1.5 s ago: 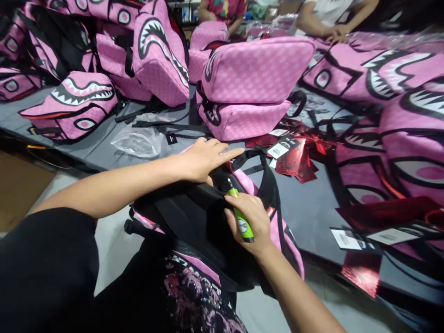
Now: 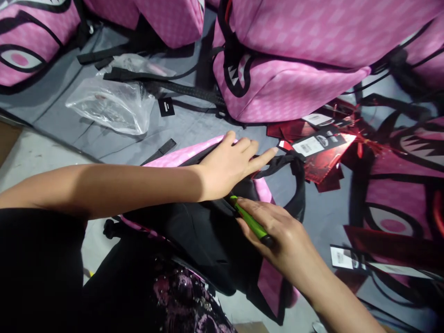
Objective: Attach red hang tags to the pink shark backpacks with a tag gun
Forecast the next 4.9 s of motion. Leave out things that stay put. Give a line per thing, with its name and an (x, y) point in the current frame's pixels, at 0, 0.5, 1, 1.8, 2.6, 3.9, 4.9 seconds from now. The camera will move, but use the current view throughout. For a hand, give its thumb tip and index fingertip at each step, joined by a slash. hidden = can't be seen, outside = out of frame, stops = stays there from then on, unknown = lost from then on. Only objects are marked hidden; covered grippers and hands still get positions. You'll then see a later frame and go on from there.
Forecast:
pink shark backpack: (208, 227) (207, 221) (206, 221) (206, 220) (217, 234) (208, 223) (206, 229)
green pen-shaped tool: (251, 222) (253, 221) (247, 217) (249, 220) (236, 214) (222, 195) (223, 198)
left hand: (238, 175)/(276, 148) (238, 176)/(273, 149) (238, 178)/(275, 150) (234, 180)/(272, 150) (202, 169)/(250, 138) (204, 159)/(243, 138) (204, 157)/(243, 137)
right hand: (244, 219)/(234, 204) (243, 214)/(227, 207) (245, 216)/(227, 205) (235, 210)/(233, 203) (231, 210)/(229, 200) (213, 191)/(212, 180) (212, 193)/(208, 180)

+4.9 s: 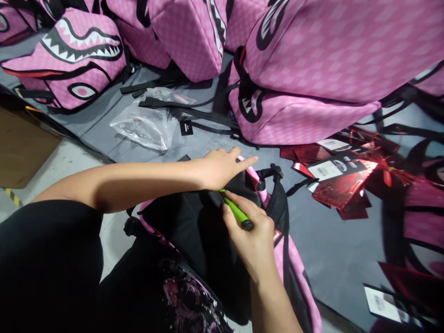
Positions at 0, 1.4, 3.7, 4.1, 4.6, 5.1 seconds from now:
pink shark backpack: (219, 240) (165, 223) (216, 216) (213, 228) (209, 226) (208, 221)
green pen-shaped tool: (237, 211) hidden hidden (344, 294) (327, 257) (253, 211)
small black label: (186, 128) (186, 128) hidden (282, 272) hidden hidden
left hand: (219, 173)/(256, 157) (179, 188)/(203, 158) (223, 184)/(265, 162) (222, 182)/(264, 162) (222, 182)/(265, 161) (225, 184)/(261, 155)

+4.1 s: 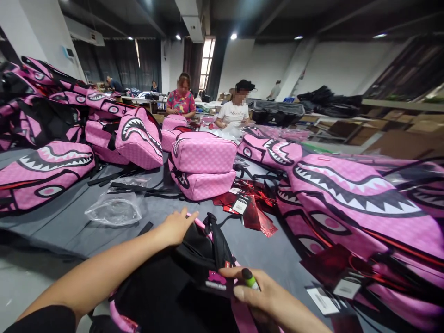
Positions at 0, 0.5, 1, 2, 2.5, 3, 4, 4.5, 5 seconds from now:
pink shark backpack: (180, 282) (175, 280) (174, 275) (177, 246) (220, 284) (209, 196) (201, 125) stops
pink shark backpack: (361, 213) (361, 213) (361, 213) (361, 213) (361, 213) (361, 213) (372, 188) (283, 242) (186, 303)
green pen-shaped tool: (249, 278) (246, 264) (205, 252) hidden hidden (289, 148) (433, 212) (370, 264) (298, 324)
left hand: (177, 234)/(197, 212) (177, 234)/(197, 211) (178, 234)/(193, 208) (163, 255)/(172, 225) (197, 262)/(203, 239) unknown
right hand: (233, 278)/(222, 271) (220, 253)/(209, 250) (209, 256)/(199, 255) (193, 253)/(186, 249) outside/(244, 331) (276, 166)/(265, 142) (416, 208)/(438, 218) unknown

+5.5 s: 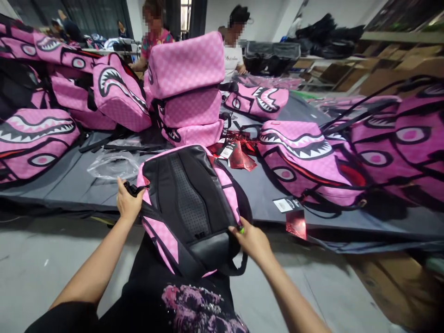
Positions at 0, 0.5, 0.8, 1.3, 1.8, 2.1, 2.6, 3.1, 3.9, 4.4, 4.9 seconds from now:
pink shark backpack: (191, 211) (180, 211) (179, 215) (180, 209) (179, 202) (178, 199) (176, 195) (174, 191) (175, 192) (193, 208) (206, 217)
green pen-shaped tool: (241, 229) (220, 234) (221, 236) (243, 224) (236, 180) (232, 181) (230, 180) (230, 178) (228, 179) (235, 182) (233, 209)
left hand: (143, 189)/(115, 178) (210, 182)/(202, 179) (210, 188)/(202, 182) (196, 181)/(188, 174) (205, 190)/(202, 184) (206, 184)/(204, 186) (206, 183)/(204, 185) (206, 183)/(203, 185) (206, 183)/(203, 185) (200, 180)/(199, 179) (207, 198)/(208, 188)
right hand: (236, 222)/(239, 220) (219, 231)/(223, 221) (221, 234)/(223, 225) (229, 213)/(227, 216) (218, 180)/(222, 182) (213, 180)/(217, 184) (212, 179)/(216, 183) (213, 178)/(216, 184) (213, 178)/(216, 184) (215, 177)/(221, 175) (222, 196)/(218, 190)

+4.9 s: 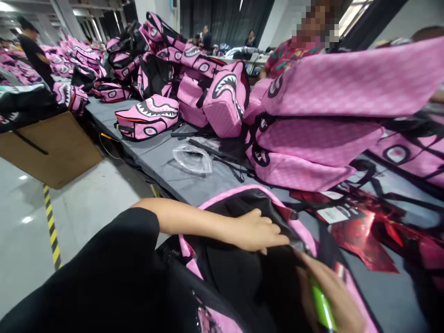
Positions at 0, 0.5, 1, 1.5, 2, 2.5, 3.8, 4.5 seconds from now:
pink shark backpack: (257, 268) (264, 275) (269, 273) (256, 257) (252, 250) (253, 248) (268, 265) (264, 257)
green pen-shaped tool: (321, 303) (297, 274) (302, 269) (292, 242) (282, 239) (283, 241) (281, 243) (260, 221)
left hand: (280, 253)/(289, 243) (267, 220)/(299, 201) (263, 221)/(304, 205) (263, 218)/(290, 203) (270, 223)/(291, 204) (273, 224)/(292, 205) (248, 205)/(286, 201) (243, 200)/(273, 188)
right hand: (309, 270)/(307, 258) (272, 246)/(275, 234) (282, 254)/(295, 237) (280, 239)/(273, 230) (272, 235)/(267, 229) (270, 233)/(269, 228) (271, 232)/(271, 230) (252, 215)/(251, 212)

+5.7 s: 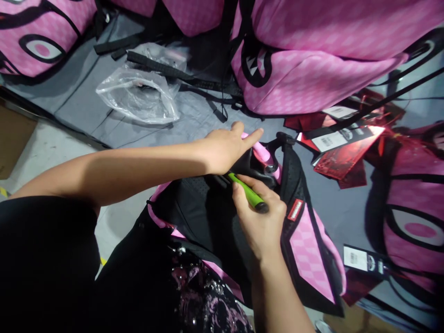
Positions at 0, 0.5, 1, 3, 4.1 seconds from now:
pink shark backpack: (239, 227) (229, 214) (172, 199) (200, 170) (240, 245)
green pen-shaped tool: (248, 192) (247, 187) (159, 97) hidden outside
clear plastic bag: (139, 94) (139, 94) (139, 94) (173, 110) (183, 109)
left hand: (222, 158)/(262, 129) (235, 153)/(257, 133) (181, 175)/(203, 140) (164, 158)/(195, 139) (208, 169)/(250, 143)
right hand: (233, 182)/(232, 175) (234, 185)/(237, 177) (151, 111)/(148, 106) (176, 90)/(178, 90) outside/(430, 238)

